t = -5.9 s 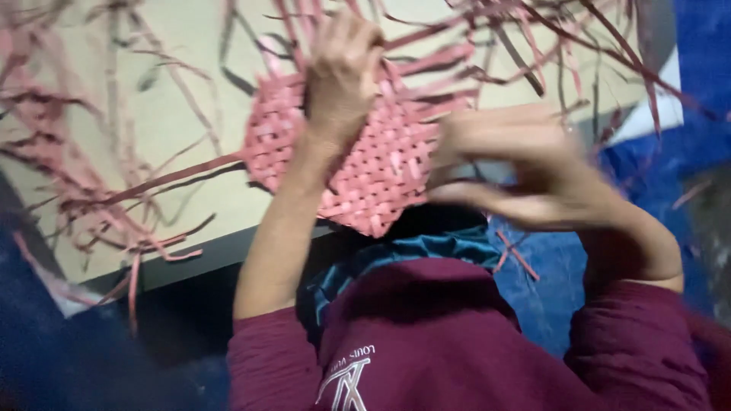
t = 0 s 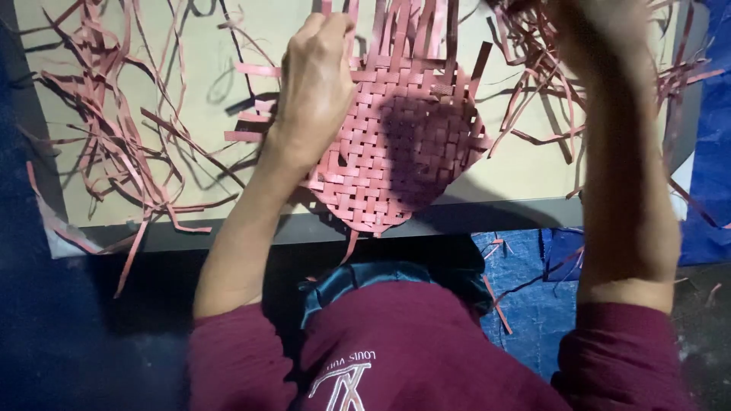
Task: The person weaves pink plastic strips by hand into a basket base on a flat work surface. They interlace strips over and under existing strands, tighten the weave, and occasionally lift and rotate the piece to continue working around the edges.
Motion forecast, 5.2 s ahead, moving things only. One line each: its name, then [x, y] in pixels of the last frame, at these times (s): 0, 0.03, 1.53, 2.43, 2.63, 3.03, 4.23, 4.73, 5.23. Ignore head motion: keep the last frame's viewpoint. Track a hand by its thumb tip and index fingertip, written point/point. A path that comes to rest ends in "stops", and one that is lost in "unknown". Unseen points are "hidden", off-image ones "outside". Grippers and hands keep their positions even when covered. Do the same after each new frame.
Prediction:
pink woven basket base: [386, 143] [388, 143] [391, 153] [397, 157] [398, 156] [399, 155] [397, 152] stops
pink plastic weaving strip: hidden hidden [399, 47] [397, 62] [403, 68] [399, 68] [421, 69] [380, 51] [385, 57]
left hand: [337, 44]/[349, 21] [339, 40]/[351, 18] [367, 76]/[389, 48] [379, 79]/[392, 70] [367, 83]/[387, 66] [388, 75]/[393, 71] [403, 83]/[375, 61] [376, 59]/[371, 62] [368, 58]/[376, 61]
right hand: outside/[472, 12] outside/[472, 12] [415, 84]/[413, 67] [412, 106]/[406, 75] [414, 88]/[409, 75] [416, 73]/[411, 64] unknown

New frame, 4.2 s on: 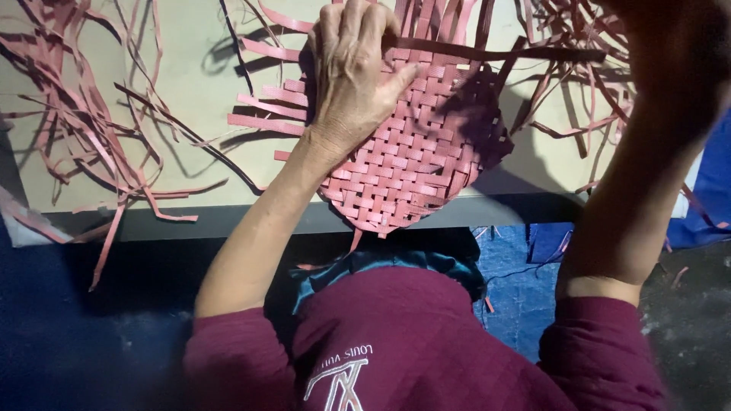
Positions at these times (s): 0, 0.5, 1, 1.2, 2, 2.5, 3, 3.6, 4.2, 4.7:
pink woven basket base: [405, 139] [407, 144] [404, 144] [407, 144] [411, 152] [411, 158] [404, 159] [404, 159] [409, 159] [412, 162]
pink plastic weaving strip: [440, 48] [399, 24] [403, 31] [420, 30] [422, 59] [416, 77] [425, 76] [421, 80] [434, 83] [456, 85]
left hand: [417, 62]/[389, 35] [396, 33]/[386, 36] [383, 31]/[391, 35] [397, 40]/[392, 31] [407, 69]/[405, 43] [422, 87]/[404, 61] [424, 62]/[408, 53] [411, 56]/[407, 58] [416, 58]/[410, 55] [452, 44]/[419, 28]

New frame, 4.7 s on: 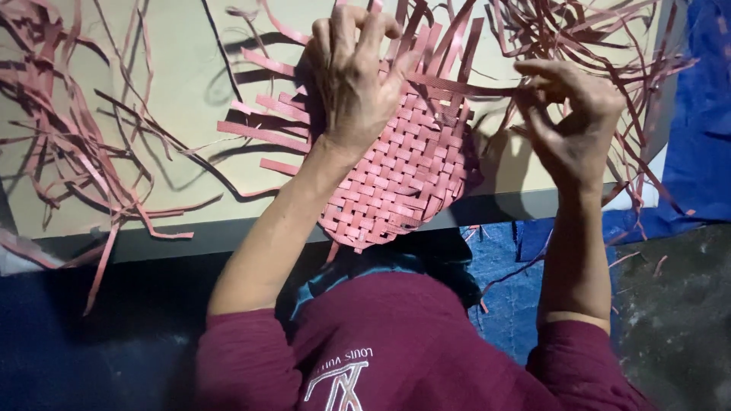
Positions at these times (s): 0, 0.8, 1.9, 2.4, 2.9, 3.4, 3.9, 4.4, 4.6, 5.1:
pink woven basket base: [392, 158] [391, 158] [359, 127] [356, 125] [355, 134] [349, 135] [354, 153] stops
pink plastic weaving strip: [428, 81] [448, 82] [382, 35] [364, 17] outside outside [360, 24] [373, 42] [381, 43] [368, 46]
left hand: [421, 42]/[388, 28] [436, 75]/[428, 75] outside outside/[330, 7] outside/[336, 6] outside/[363, 0] [337, 13]/outside [354, 27]/[352, 8] [351, 43]/[361, 38] [342, 50]/[348, 22]
right hand: [524, 84]/[522, 66] [457, 117]/[502, 93] [427, 20]/[410, 10] outside outside outside [398, 41]/[376, 31] [396, 47]/[391, 46] [392, 54]/[386, 53] [379, 37]/[391, 35]

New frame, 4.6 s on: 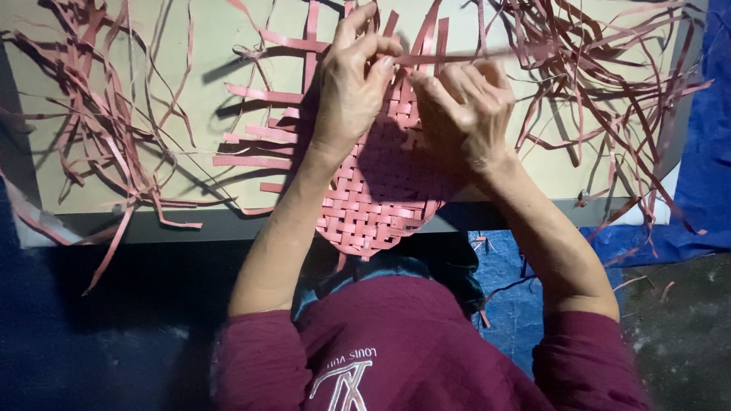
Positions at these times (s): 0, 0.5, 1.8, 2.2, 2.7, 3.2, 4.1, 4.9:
pink woven basket base: [384, 162] [384, 163] [380, 168] [375, 170] [379, 170] [377, 173] [412, 175] [423, 176]
pink plastic weaving strip: [417, 59] [406, 61] [404, 82] [387, 81] [392, 82] [396, 95] [457, 103] [483, 60]
left hand: [388, 57]/[398, 54] [379, 64]/[388, 37] [399, 119]/[395, 60] [395, 124]/[392, 78] [404, 123]/[397, 74] [402, 137]/[393, 86] [444, 126]/[435, 79] [474, 74]/[466, 79]
right hand: [424, 70]/[423, 69] [417, 54]/[429, 52] [430, 69]/[436, 92] [408, 92]/[409, 77] [400, 122]/[414, 88] [399, 107]/[418, 92] [481, 110]/[484, 94] [596, 37]/[557, 30]

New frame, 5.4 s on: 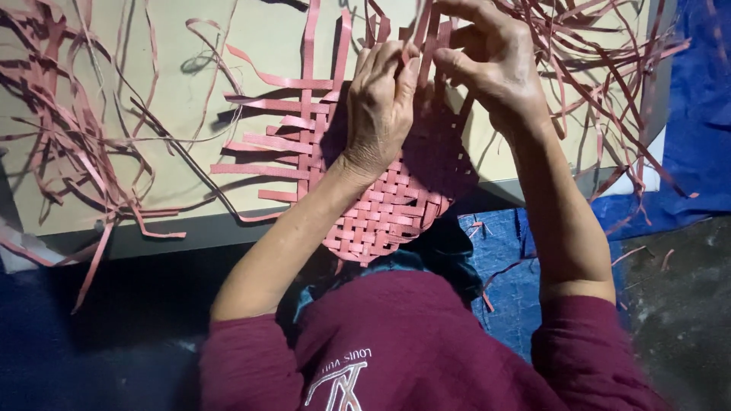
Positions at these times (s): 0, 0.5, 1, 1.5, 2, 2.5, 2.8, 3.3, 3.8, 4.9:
pink woven basket base: [388, 177] [387, 174] [377, 174] [379, 173] [377, 171] [378, 170] [377, 172] [364, 155] [347, 160] [322, 126]
pink plastic weaving strip: [411, 48] [419, 49] [414, 82] [413, 84] [413, 89] [413, 91] [421, 95] [389, 81] [389, 81] [431, 42]
left hand: [408, 59]/[413, 56] [422, 63]/[413, 39] [409, 55]/[403, 58] [398, 53]/[408, 44] [414, 129]/[402, 80] [418, 130]/[405, 83] [413, 132]/[405, 83] [271, 107]/[277, 98] [255, 196]/[253, 189] [397, 176]/[397, 143]
right hand: [429, 51]/[433, 1] [438, 51]/[433, 23] [432, 83]/[432, 74] [419, 113]/[434, 71] [418, 103]/[429, 85] [420, 99]/[432, 91] [461, 92]/[463, 71] [495, 122]/[485, 129] [427, 163]/[428, 123] [468, 139]/[456, 105]

